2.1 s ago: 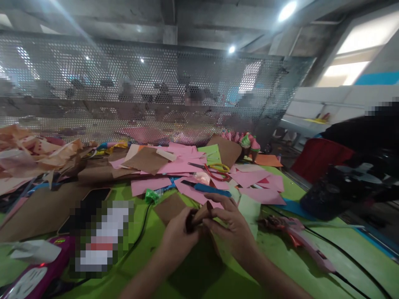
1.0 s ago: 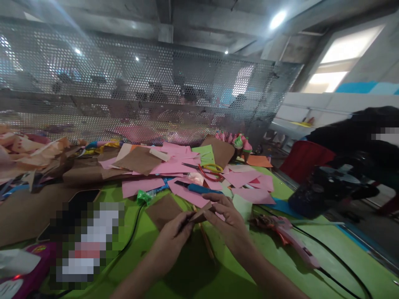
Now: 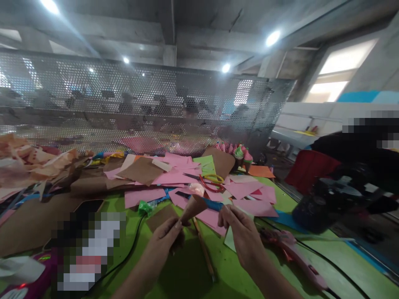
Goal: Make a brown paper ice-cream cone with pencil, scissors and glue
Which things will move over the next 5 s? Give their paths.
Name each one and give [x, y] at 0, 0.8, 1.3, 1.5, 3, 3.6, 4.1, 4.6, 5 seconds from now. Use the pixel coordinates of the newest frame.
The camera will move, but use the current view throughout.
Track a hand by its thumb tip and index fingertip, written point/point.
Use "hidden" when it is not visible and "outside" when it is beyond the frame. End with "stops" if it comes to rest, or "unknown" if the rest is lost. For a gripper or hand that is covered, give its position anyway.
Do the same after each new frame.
brown paper cone: [193, 208] [191, 207] [196, 226] [192, 219] hidden hidden hidden hidden hidden
beige tissue roll: [161, 164] [161, 164] [161, 164] [161, 164] [161, 164] [161, 162] [175, 178] [191, 198] [177, 219]
left hand: [185, 221]/[188, 228] [186, 221]/[186, 229] [190, 227]/[195, 229] [186, 221]/[189, 225] unknown
right hand: [221, 205]/[223, 222] [220, 206]/[217, 210] [200, 231]/[199, 234] [203, 225]/[200, 213] [165, 169]/[167, 164] [164, 164]/[167, 161] [180, 183]/[175, 180] [195, 212]/[197, 206] [213, 201]/[213, 199]

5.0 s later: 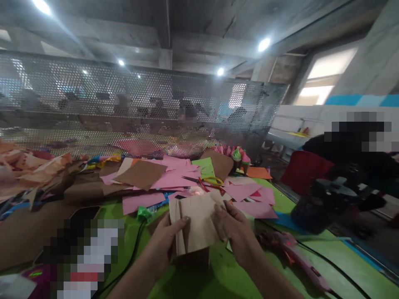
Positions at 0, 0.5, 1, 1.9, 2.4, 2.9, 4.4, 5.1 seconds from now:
beige tissue roll: [178, 226] [186, 227] [168, 210] [180, 227] [183, 225] [149, 176] [153, 184] [153, 184]
beige tissue piece: hidden [222, 213] [230, 213] [230, 221] [230, 226] [225, 220] [209, 221] [202, 230]
left hand: [189, 215]/[186, 209] [198, 219]/[195, 211] [178, 205]/[171, 201] [188, 220]/[186, 211] [192, 216]/[188, 210] [153, 183]/[151, 168] [197, 226]/[201, 226] [191, 212]/[187, 206]
right hand: [215, 206]/[214, 203] [225, 197]/[223, 213] [231, 197]/[230, 206] [229, 200]/[229, 201] [225, 202]/[230, 220] [228, 197]/[227, 200] [217, 204]/[206, 202] [210, 214]/[210, 209]

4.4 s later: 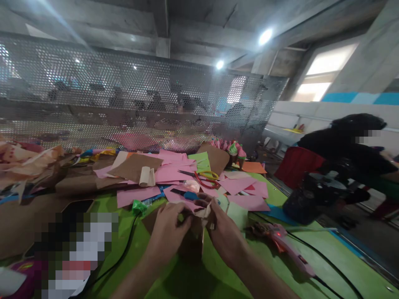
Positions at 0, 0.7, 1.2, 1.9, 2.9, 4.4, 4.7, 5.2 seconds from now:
brown paper cone: [193, 249] [193, 249] [193, 249] [193, 249] [193, 249] [193, 249] [192, 248] [192, 229]
beige tissue piece: [203, 213] [197, 222] [194, 223] [193, 218] [195, 216] [207, 212] [216, 203] [224, 200]
beige tissue piece: hidden hidden hidden hidden hidden [183, 231] [182, 207] [182, 207]
left hand: [192, 218]/[195, 218] [185, 204]/[182, 199] [179, 205]/[182, 205] [185, 206]/[184, 203] [183, 210]/[187, 202] [192, 216]/[187, 204] [188, 260]/[194, 242] [187, 240]/[192, 231]
right hand: [212, 197]/[201, 195] [204, 206]/[204, 201] [213, 205]/[210, 205] [204, 207]/[207, 203] [204, 209]/[205, 206] [197, 216]/[197, 206] [213, 201]/[215, 198] [220, 198]/[223, 197]

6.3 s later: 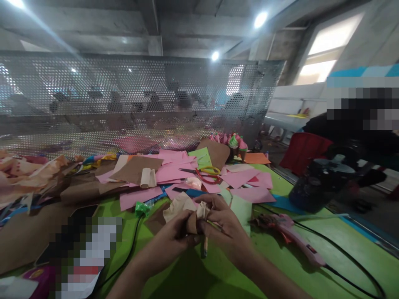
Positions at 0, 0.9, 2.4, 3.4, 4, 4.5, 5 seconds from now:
brown paper cone: [191, 223] [191, 221] [191, 219] [189, 221] [188, 222] [188, 223] [180, 215]
beige tissue piece: [178, 207] [178, 207] [178, 207] [178, 207] [178, 207] [178, 207] [193, 211]
left hand: [202, 238]/[202, 222] [204, 236]/[202, 217] [200, 237]/[200, 217] [197, 232]/[197, 211] [203, 235]/[200, 214] [199, 236]/[200, 220] [185, 229]/[182, 214]
right hand: [200, 222]/[196, 231] [194, 230]/[193, 226] [194, 231]/[191, 230] [190, 242]/[187, 234] [189, 243]/[187, 233] [191, 248]/[184, 237] [205, 211]/[198, 204]

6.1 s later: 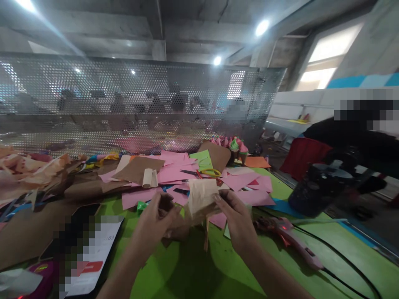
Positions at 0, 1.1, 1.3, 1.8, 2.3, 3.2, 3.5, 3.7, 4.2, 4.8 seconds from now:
brown paper cone: [176, 228] [181, 234] [181, 234] [181, 234] [184, 219] [193, 221] [193, 222] [195, 222] [192, 218] [193, 218]
beige tissue piece: [203, 199] [193, 208] [195, 210] [201, 214] [211, 206] [210, 222] [201, 227] [202, 228] [194, 214] [189, 219]
left hand: [178, 206]/[174, 201] [180, 209]/[181, 207] [179, 209]/[184, 207] [192, 223]/[188, 212] [182, 231]/[186, 224] [201, 233]/[204, 218] [202, 234]/[202, 226] [204, 234]/[203, 223] [201, 227]/[201, 215] [200, 233]/[200, 208]
right hand: [216, 194]/[212, 196] [206, 209]/[205, 204] [210, 211]/[205, 205] [201, 214]/[201, 211] [214, 206]/[220, 208] [205, 220]/[202, 220] [198, 227]/[193, 237] [201, 226]/[194, 236] [204, 220]/[199, 218] [197, 230]/[193, 224]

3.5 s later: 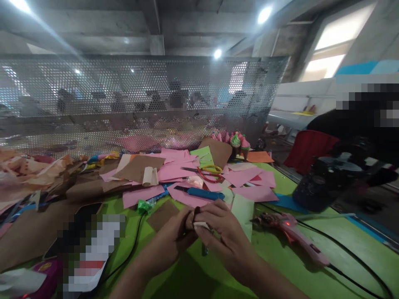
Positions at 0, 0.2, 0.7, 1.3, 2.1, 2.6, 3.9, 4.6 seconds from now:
beige tissue piece: [201, 225] [201, 226] [193, 212] [189, 217] hidden hidden hidden hidden
left hand: [202, 232]/[202, 223] [204, 232]/[202, 221] [201, 225]/[201, 213] [200, 231]/[199, 205] [201, 233]/[200, 210] [203, 232]/[201, 213] [204, 228]/[191, 222] [205, 234]/[200, 217]
right hand: [196, 225]/[192, 236] [199, 224]/[193, 234] [203, 218]/[198, 217] [196, 228]/[192, 222] [198, 229]/[187, 223] [195, 230]/[193, 227] [196, 233]/[188, 228] [196, 234]/[190, 227]

